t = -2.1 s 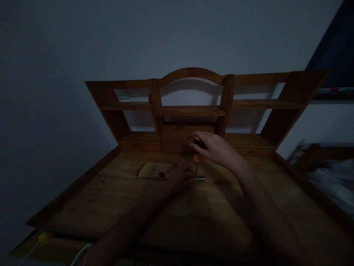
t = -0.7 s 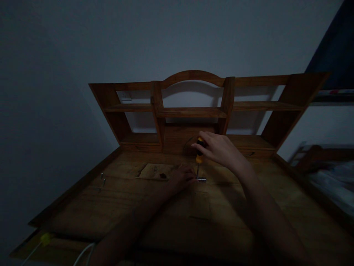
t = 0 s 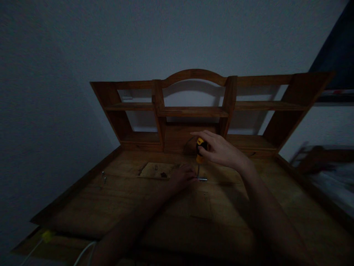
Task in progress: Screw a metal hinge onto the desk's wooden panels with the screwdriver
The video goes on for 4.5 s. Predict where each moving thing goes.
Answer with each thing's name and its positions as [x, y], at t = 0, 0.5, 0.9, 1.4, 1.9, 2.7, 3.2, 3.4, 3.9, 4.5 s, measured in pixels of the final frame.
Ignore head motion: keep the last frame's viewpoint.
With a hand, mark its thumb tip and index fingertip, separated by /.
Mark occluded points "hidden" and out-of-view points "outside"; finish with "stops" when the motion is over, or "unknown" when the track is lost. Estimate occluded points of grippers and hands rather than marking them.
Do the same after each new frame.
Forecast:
right hand: [199, 147]/[191, 135] [200, 147]/[192, 135] [201, 148]/[193, 131] [199, 147]/[193, 136] [199, 148]/[196, 137] [200, 146]/[197, 139] [197, 146]/[200, 140] [201, 149]/[194, 133] [202, 148]/[194, 136] [199, 146]/[200, 138]

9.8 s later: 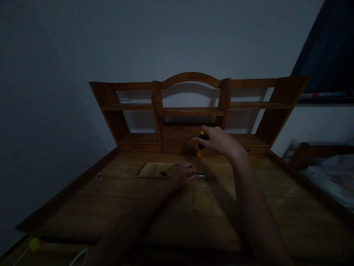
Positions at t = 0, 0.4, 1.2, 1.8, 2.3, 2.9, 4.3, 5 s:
left hand: [199, 177]/[198, 175] [199, 177]/[198, 175] [196, 180]/[194, 164] [197, 178]/[196, 168] [197, 176]/[196, 168] [197, 177]/[196, 170] [196, 175]/[196, 166] [196, 181]/[195, 166]
right hand: [196, 140]/[201, 136] [195, 141]/[200, 138] [199, 142]/[195, 133] [195, 136]/[198, 133] [196, 134]/[199, 132] [196, 138]/[194, 131] [199, 138]/[198, 135] [200, 140]/[197, 131]

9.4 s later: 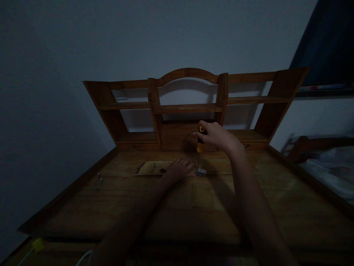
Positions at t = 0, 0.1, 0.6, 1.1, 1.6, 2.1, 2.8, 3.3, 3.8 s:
yellow and black screwdriver: [200, 146] [199, 146] [198, 147] [199, 146] [199, 146] [197, 146] [197, 145] [197, 144] [199, 137]
right hand: [196, 134]/[198, 130] [194, 134]/[199, 130] [194, 134]/[195, 128] [198, 136]/[194, 129] [196, 136]/[193, 129] [192, 135]/[192, 128] [196, 136]/[191, 129] [189, 132]/[196, 128] [195, 128]/[194, 119]

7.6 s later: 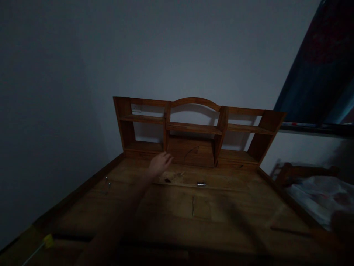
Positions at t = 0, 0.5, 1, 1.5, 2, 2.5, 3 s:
yellow and black screwdriver: hidden [286, 178] [226, 153] [224, 151] [225, 151] [220, 156] [212, 157]
left hand: [170, 159]/[170, 159] [109, 182]/[108, 182] [149, 169]/[149, 167] [203, 179]/[205, 177] [204, 181]/[206, 179] [204, 183]/[206, 182] [204, 183]/[205, 178]

